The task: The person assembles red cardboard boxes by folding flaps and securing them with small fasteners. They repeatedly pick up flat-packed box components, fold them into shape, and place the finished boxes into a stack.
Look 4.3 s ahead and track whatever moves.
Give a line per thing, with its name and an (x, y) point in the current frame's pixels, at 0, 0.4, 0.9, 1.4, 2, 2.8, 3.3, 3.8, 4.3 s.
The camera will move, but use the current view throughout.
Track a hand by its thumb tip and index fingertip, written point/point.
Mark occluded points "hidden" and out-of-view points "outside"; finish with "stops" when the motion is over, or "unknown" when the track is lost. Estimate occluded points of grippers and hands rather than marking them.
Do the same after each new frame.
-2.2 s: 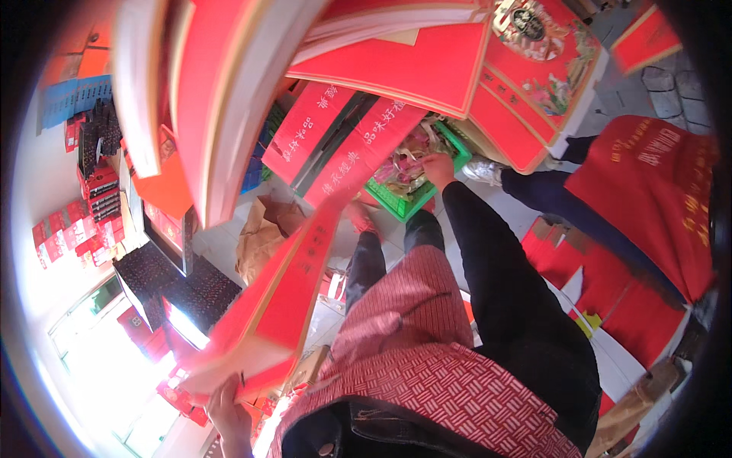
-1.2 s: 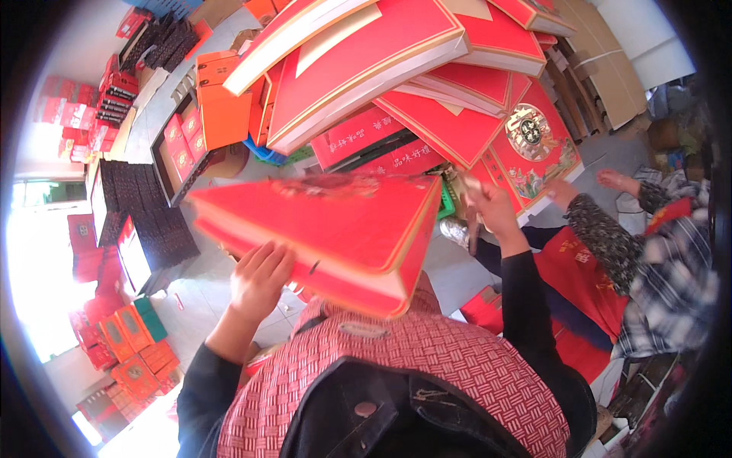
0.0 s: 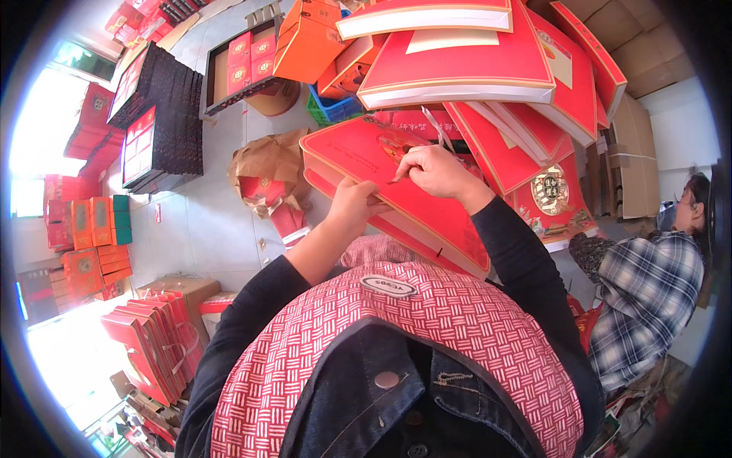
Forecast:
red cardboard gift box: (395, 189) (391, 189) (391, 189) (393, 187) (398, 191) (389, 172) (380, 181) (386, 174) (384, 181)
gold ribbon handle: (403, 163) (400, 155) (397, 157) (399, 146) (401, 148) (388, 153) (395, 167) (394, 159) (390, 162)
left hand: (379, 183)/(385, 175) (371, 184)/(376, 177) (367, 189)/(375, 180) (370, 191)/(378, 183) (372, 198)/(376, 187) (370, 191)/(375, 187) (362, 187)/(363, 176) (380, 180)/(379, 175) (379, 182)/(374, 177)
right hand: (412, 170)/(403, 172) (398, 171)/(406, 171) (388, 181)/(392, 181) (382, 188)/(384, 186) (384, 190)/(382, 189) (378, 193)/(386, 173) (390, 170)/(396, 175) (388, 179)/(390, 183) (390, 175)/(393, 168)

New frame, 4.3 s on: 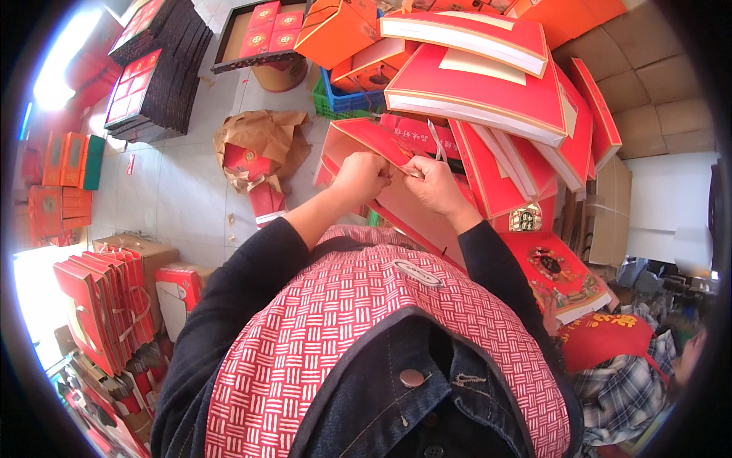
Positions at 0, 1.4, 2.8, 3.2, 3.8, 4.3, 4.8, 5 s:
red cardboard gift box: (395, 183) (407, 182) (415, 176) (412, 174) (408, 177) (411, 177) (415, 175) (420, 169)
gold ribbon handle: (406, 166) (455, 175) (424, 170) (422, 167) (421, 166) (421, 166) (427, 167) (436, 162)
left hand: (388, 183)/(383, 177) (372, 152)/(379, 155) (427, 214)/(433, 214) (421, 214)/(429, 214) (422, 216)/(429, 211) (421, 217)/(428, 211) (425, 210)/(431, 207) (428, 202)/(434, 199)
right hand: (405, 179)/(407, 173) (525, 192)/(522, 201) (441, 229)/(443, 229) (439, 228)/(439, 227) (441, 229)/(440, 228) (435, 230)/(436, 226) (435, 221)/(437, 215) (448, 228)/(458, 218)

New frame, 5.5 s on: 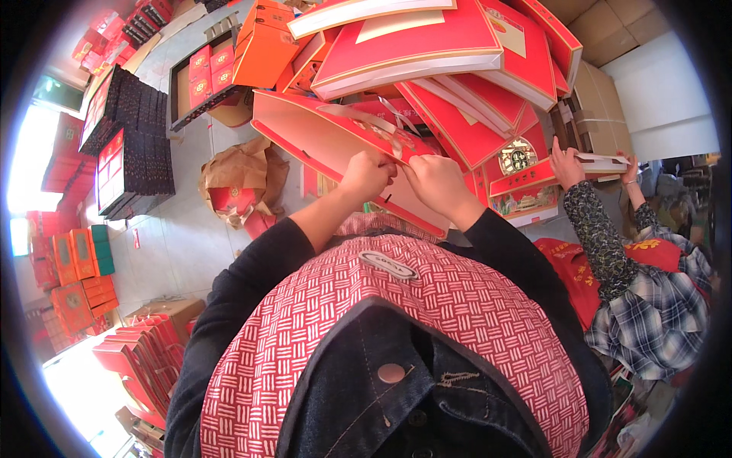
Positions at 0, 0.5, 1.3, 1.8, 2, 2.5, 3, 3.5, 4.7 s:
red cardboard gift box: (355, 149) (335, 163) (332, 163) (325, 128) (232, 210) (162, 361) (175, 393) (204, 366) (214, 353)
gold ribbon handle: (368, 120) (357, 124) (358, 122) (261, 196) (228, 226) (170, 289) (196, 397) (239, 359) (245, 357)
left hand: (392, 171)/(392, 176) (377, 153)/(374, 165) (384, 129)/(385, 163) (341, 133)/(343, 145) (331, 166)/(339, 178) (221, 323)/(210, 315) (215, 378)/(214, 378) (256, 357)/(262, 348) (260, 342)/(274, 340)
right hand: (408, 168)/(418, 171) (387, 150)/(392, 163) (422, 136)/(425, 130) (428, 118)/(436, 121) (367, 144)/(371, 145) (226, 268)/(219, 262) (249, 293)/(249, 286) (278, 283)/(281, 278) (356, 254)/(361, 257)

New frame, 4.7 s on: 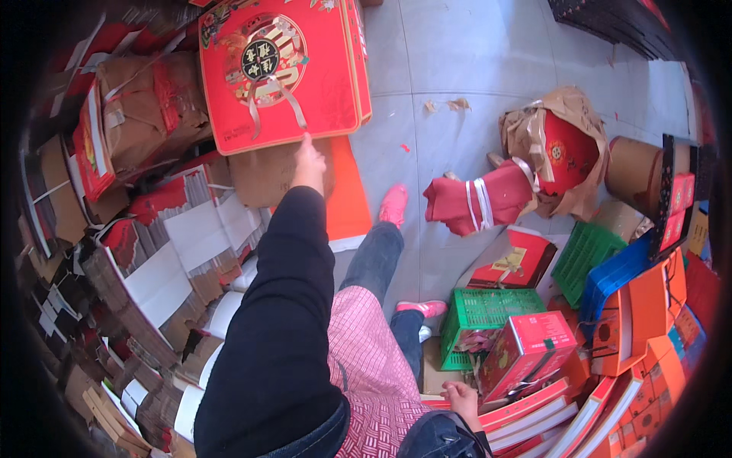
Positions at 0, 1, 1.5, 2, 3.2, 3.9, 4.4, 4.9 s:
red cardboard gift box: (281, 66) hidden hidden hidden (613, 430) hidden hidden hidden
red cardboard gift box: (612, 418) (612, 418) (612, 418) (612, 418) (612, 418) (612, 418) (608, 421) (588, 437)
right hand: (450, 386)/(445, 387) (484, 355)/(482, 351) (442, 236)/(449, 229) (451, 314)/(456, 303) (537, 387)/(534, 386) outside outside/(555, 457) outside

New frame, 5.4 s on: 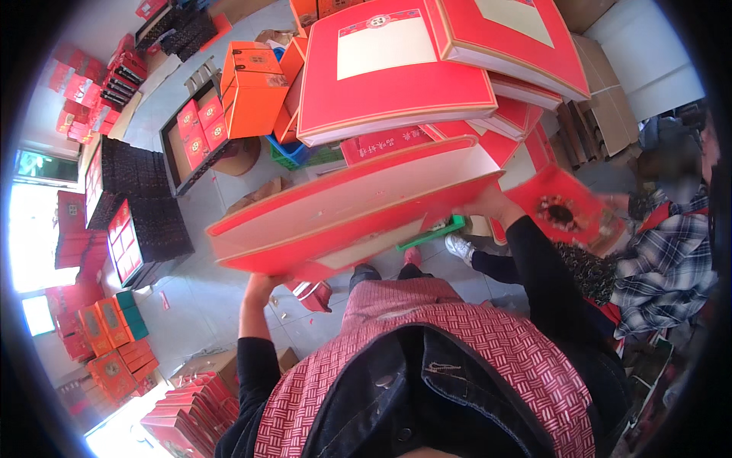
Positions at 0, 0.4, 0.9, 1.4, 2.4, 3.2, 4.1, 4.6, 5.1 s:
red cardboard gift box: (360, 212) (404, 207) (429, 204) (454, 194) (454, 173) (451, 175) (453, 190) (410, 184) (427, 192)
gold ribbon handle: hidden (476, 171) (454, 168) (450, 169) (455, 164) (459, 178) (467, 173) (512, 211) (501, 199)
left hand: (291, 275)/(286, 254) (311, 256)/(280, 230) (426, 179)/(422, 151) (441, 149)/(448, 134) (445, 154)/(449, 145) (451, 151)/(450, 160) (410, 195)/(417, 174) (379, 190)/(375, 178) (371, 192)/(377, 179)
right hand: (458, 211)/(450, 185) (468, 164)/(472, 149) (461, 159)/(460, 162) (455, 152)/(454, 151) (455, 156)/(458, 155) (466, 162)/(455, 167) (478, 176)/(475, 189) (581, 271)/(574, 270) (438, 212)/(430, 204)

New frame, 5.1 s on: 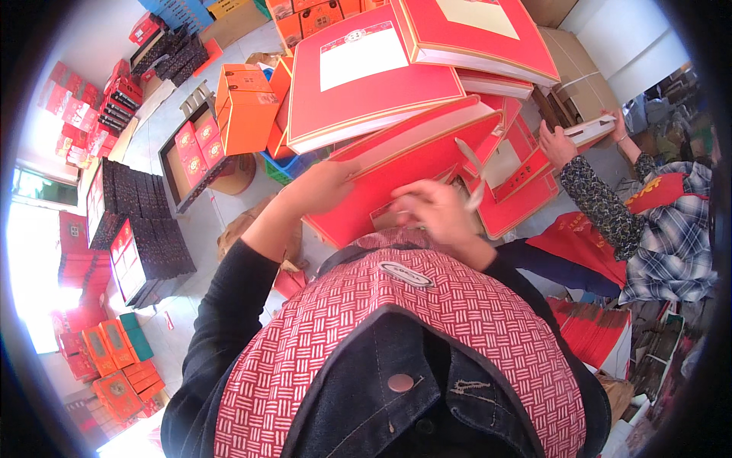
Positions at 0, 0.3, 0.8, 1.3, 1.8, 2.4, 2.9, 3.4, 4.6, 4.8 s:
red cardboard gift box: (395, 172) (395, 170) (396, 167) (396, 163) (395, 166) (405, 172) (404, 177) (396, 173) (394, 177) (411, 169)
gold ribbon handle: (471, 177) (449, 171) (447, 169) (448, 166) (438, 176) (439, 179) (449, 187) (419, 186) hidden hidden
gold ribbon handle: hidden hidden hidden hidden hidden hidden hidden hidden (459, 194) (488, 190)
left hand: (352, 185)/(357, 174) (364, 182)/(366, 175) (369, 186)/(370, 177) (376, 193)/(380, 180) (378, 214)/(373, 206) (392, 196)/(393, 203) (393, 191)/(396, 196) (377, 202)/(382, 185) (359, 182)/(358, 169) (388, 184)/(377, 169)
right hand: (413, 196)/(405, 191) (384, 190)/(380, 195) (394, 185)/(393, 189) (395, 183)/(397, 189) (395, 199)/(391, 199) (394, 207)/(395, 205) (420, 206)/(426, 221) (330, 252)/(339, 257) (465, 190)/(464, 190) (502, 191)/(499, 191)

